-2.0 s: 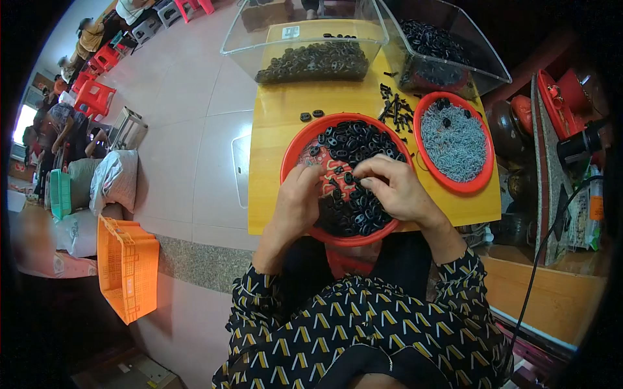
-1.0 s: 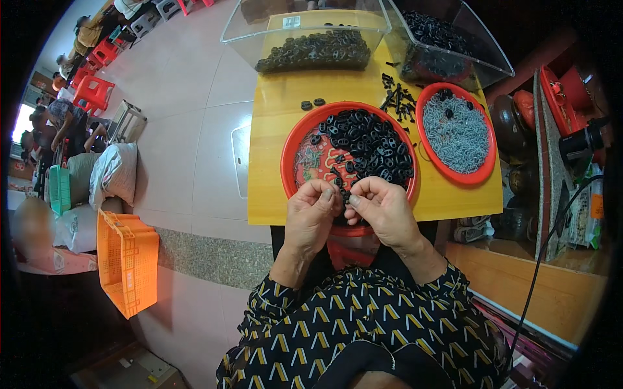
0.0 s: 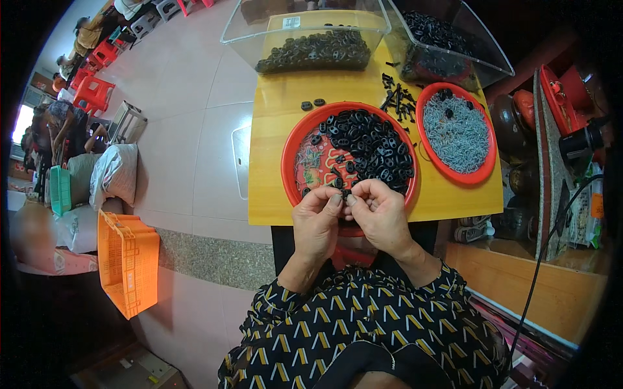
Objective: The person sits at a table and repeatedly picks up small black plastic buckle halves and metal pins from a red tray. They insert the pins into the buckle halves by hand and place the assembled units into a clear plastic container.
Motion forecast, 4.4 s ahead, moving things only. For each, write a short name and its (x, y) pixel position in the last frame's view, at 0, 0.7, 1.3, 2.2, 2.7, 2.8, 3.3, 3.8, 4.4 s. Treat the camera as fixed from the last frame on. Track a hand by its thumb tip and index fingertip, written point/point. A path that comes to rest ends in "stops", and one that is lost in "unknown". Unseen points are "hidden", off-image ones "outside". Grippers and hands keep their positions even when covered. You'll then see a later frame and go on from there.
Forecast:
black oval buckle frame: hidden hidden hidden (337, 188) (339, 195) (340, 196) (346, 200) (346, 200) (369, 206)
small black buckle insert: (347, 194) (352, 195) (384, 178) (361, 190) (354, 194) (354, 194) (353, 197) (350, 197) hidden
left hand: (335, 198)/(339, 193) (348, 199)/(348, 199) (344, 172)/(348, 162) (339, 196)/(337, 178) (340, 206)/(338, 185) (342, 208)/(340, 186) (347, 212)/(345, 189) (347, 210)/(347, 190) (367, 212)/(370, 200)
right hand: (350, 198)/(350, 196) (356, 199)/(355, 200) (387, 182)/(382, 175) (365, 187)/(364, 189) (358, 195)/(357, 192) (357, 196)/(357, 193) (356, 200)/(358, 199) (353, 199)/(354, 197) (376, 202)/(372, 194)

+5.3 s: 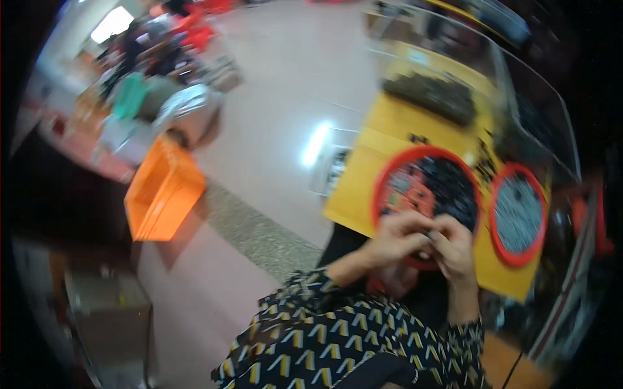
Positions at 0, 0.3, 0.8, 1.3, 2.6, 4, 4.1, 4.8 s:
left hand: (429, 238)/(434, 226) (415, 235)/(420, 216) (419, 243)/(424, 225) (417, 244)/(424, 224) (417, 219)/(422, 212) (411, 193)/(416, 183) (410, 195)/(415, 184) (412, 213)/(412, 208)
right hand: (434, 232)/(430, 230) (439, 229)/(431, 228) (428, 237)/(427, 233) (425, 235)/(423, 238) (423, 214)/(423, 209) (440, 222)/(435, 225) (440, 222)/(435, 224) (431, 226)/(429, 221)

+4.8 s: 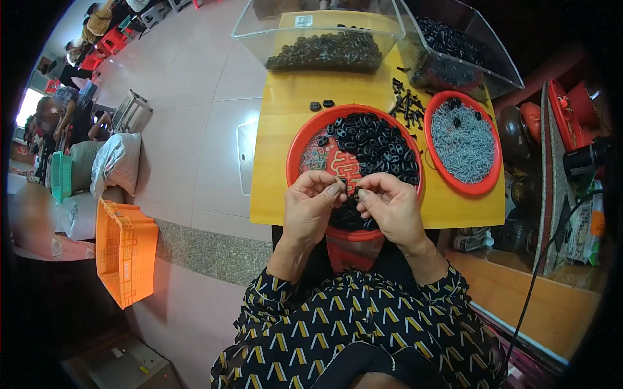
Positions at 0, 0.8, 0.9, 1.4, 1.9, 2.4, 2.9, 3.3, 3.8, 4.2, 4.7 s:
black oval buckle frame: hidden hidden hidden hidden hidden hidden (355, 181) (351, 195) (346, 197) (352, 200) (354, 202)
small black buckle insert: (356, 189) (353, 192) (354, 192) (360, 195) (370, 185) (387, 183) (377, 186) (361, 189) (364, 196) (361, 198) hidden
thin metal pin: (343, 182) (349, 190) (350, 190) (357, 195) (367, 187) hidden hidden hidden hidden hidden hidden
left hand: (336, 186)/(333, 181) (343, 192)/(338, 186) (344, 192)/(339, 187) (355, 196)/(349, 194) (353, 191)/(353, 179) (356, 164)/(356, 157) (350, 182)/(352, 173) (348, 200)/(352, 183) (347, 205)/(347, 185) (351, 210)/(352, 190) (354, 212)/(356, 192)
right hand: (361, 192)/(358, 187) (356, 197)/(357, 192) (357, 197)/(359, 192) (362, 199)/(364, 200) (373, 187)/(373, 184) (389, 187)/(386, 180) (383, 187)/(380, 186) (366, 189)/(363, 188) (366, 198)/(365, 194) (365, 201)/(364, 199) (361, 203)/(359, 197)

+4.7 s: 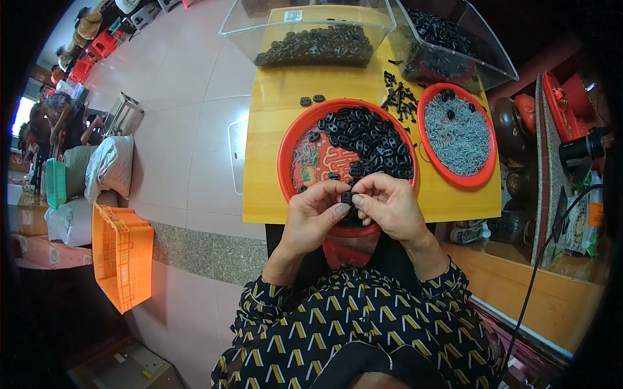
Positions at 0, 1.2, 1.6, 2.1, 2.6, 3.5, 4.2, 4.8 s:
left hand: (348, 208)/(350, 188) (348, 203)/(350, 183) (346, 205)/(347, 184) (311, 169)/(309, 163) (317, 165)/(314, 159) (313, 179)/(318, 174) (320, 179)/(322, 176) (323, 181)/(322, 177)
right hand: (355, 199)/(353, 193) (358, 192)/(354, 185) (356, 190)/(354, 191) (458, 49)/(449, 47) (368, 165)/(367, 160) (369, 158)/(367, 152) (361, 171)/(357, 164) (360, 175)/(354, 167)

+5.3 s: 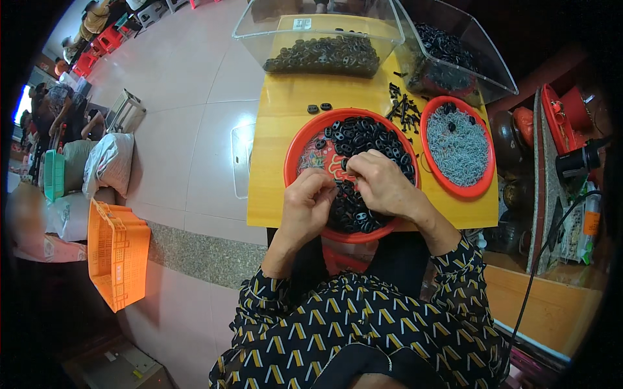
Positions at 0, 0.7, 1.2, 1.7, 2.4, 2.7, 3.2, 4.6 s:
small black buckle insert: hidden hidden (354, 187) (353, 195) (349, 201) (349, 201) (352, 204) (363, 174)
thin metal pin: hidden hidden (335, 191) (340, 193) (344, 198) (346, 198) (350, 204) hidden
left hand: (333, 192)/(332, 186) (330, 195)/(328, 190) (331, 196)/(329, 193) (332, 197)/(331, 188) (338, 201)/(335, 191) (337, 202)/(335, 191) (345, 206)/(345, 197) (340, 177)/(345, 175)
right hand: (362, 179)/(353, 171) (356, 185)/(351, 177) (360, 193)/(357, 183) (360, 199)/(353, 194) (352, 205)/(353, 201) (353, 205)/(357, 203) (355, 206)/(357, 204) (369, 177)/(369, 168)

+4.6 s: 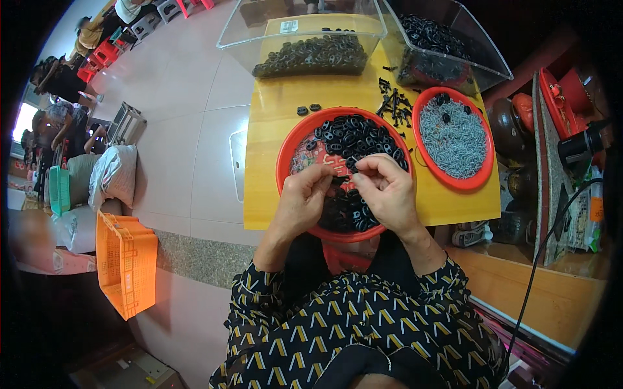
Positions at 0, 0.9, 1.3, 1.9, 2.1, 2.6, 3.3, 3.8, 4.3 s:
black oval buckle frame: (337, 180) (324, 192) (327, 197) (336, 202) (337, 201) (339, 207) (325, 196) (331, 199) (335, 201)
small black buckle insert: (353, 172) (350, 190) (345, 194) (344, 197) (344, 198) (346, 206) (355, 195) (352, 192) (346, 198)
left hand: (330, 177)/(336, 175) (324, 199)/(322, 183) (327, 207)/(327, 186) (336, 210)/(336, 192) (337, 209)/(337, 192) (337, 212)/(343, 194) (325, 204)/(326, 187) (331, 207)/(331, 189) (333, 209)/(336, 191)
right hand: (359, 175)/(359, 166) (352, 191)/(352, 184) (348, 197)/(349, 192) (347, 200)/(348, 196) (345, 202)/(347, 196) (349, 204)/(345, 201) (356, 197)/(354, 187) (357, 194)/(354, 187) (349, 200)/(348, 196)

